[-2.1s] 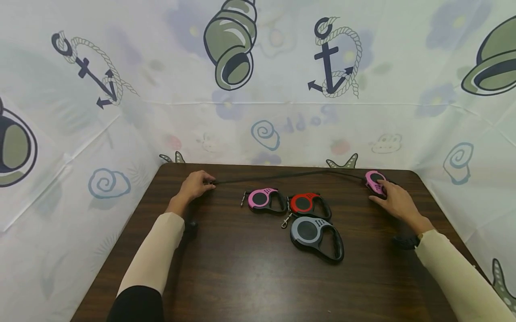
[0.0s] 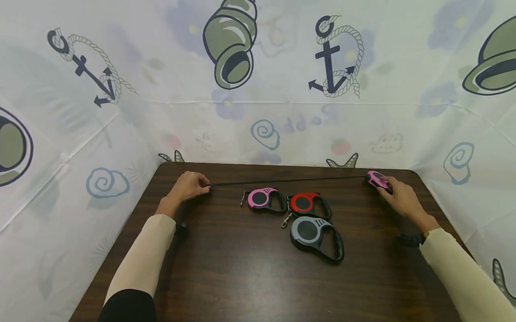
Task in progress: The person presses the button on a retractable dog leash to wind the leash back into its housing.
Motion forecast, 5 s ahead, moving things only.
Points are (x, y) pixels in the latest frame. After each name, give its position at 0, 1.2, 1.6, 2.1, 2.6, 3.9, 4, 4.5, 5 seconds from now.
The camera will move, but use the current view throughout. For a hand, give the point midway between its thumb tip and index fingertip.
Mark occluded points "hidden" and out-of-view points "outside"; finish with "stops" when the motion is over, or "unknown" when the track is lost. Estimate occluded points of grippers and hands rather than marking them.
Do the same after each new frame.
pink and black retractable leash: (379, 182) (384, 180) (386, 182) (386, 182) (387, 182) (393, 195) stops
left hand: (202, 187) (201, 190) (200, 191) (199, 194) (196, 194) (186, 192) stops
right hand: (373, 183) (380, 177) (382, 176) (382, 176) (382, 177) (392, 184) (391, 184) (388, 182) (387, 185)

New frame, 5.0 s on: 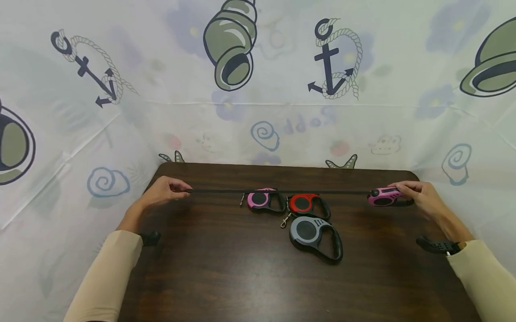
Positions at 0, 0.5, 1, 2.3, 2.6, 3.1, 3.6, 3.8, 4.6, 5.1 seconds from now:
pink and black retractable leash: (389, 196) (385, 194) (381, 195) (368, 201) (363, 200) (356, 200) (350, 203) (347, 205) (335, 207) (326, 208)
left hand: (184, 192) (188, 191) (189, 190) (195, 192) (198, 193) (204, 193) (212, 195) (216, 195) (229, 199) (236, 201)
right hand: (386, 186) (381, 184) (377, 187) (362, 195) (357, 195) (351, 196) (344, 198) (342, 198) (330, 201) (321, 203)

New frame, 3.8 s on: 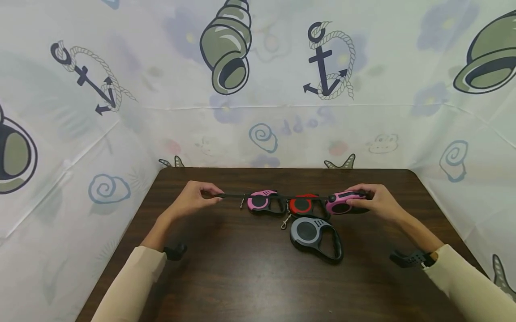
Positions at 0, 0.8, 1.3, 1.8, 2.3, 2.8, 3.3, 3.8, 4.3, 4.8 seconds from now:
pink and black retractable leash: (346, 203) (334, 205) (325, 207) (318, 208) (311, 209) (301, 211) (293, 212) (290, 213) (288, 212) (282, 214)
left hand: (216, 198) (229, 201) (236, 203) (242, 204) (249, 207) (255, 210) (260, 211) (262, 213) (261, 213) (256, 212)
right hand: (341, 196) (328, 199) (320, 202) (314, 204) (306, 205) (296, 207) (288, 208) (284, 208) (282, 208) (277, 208)

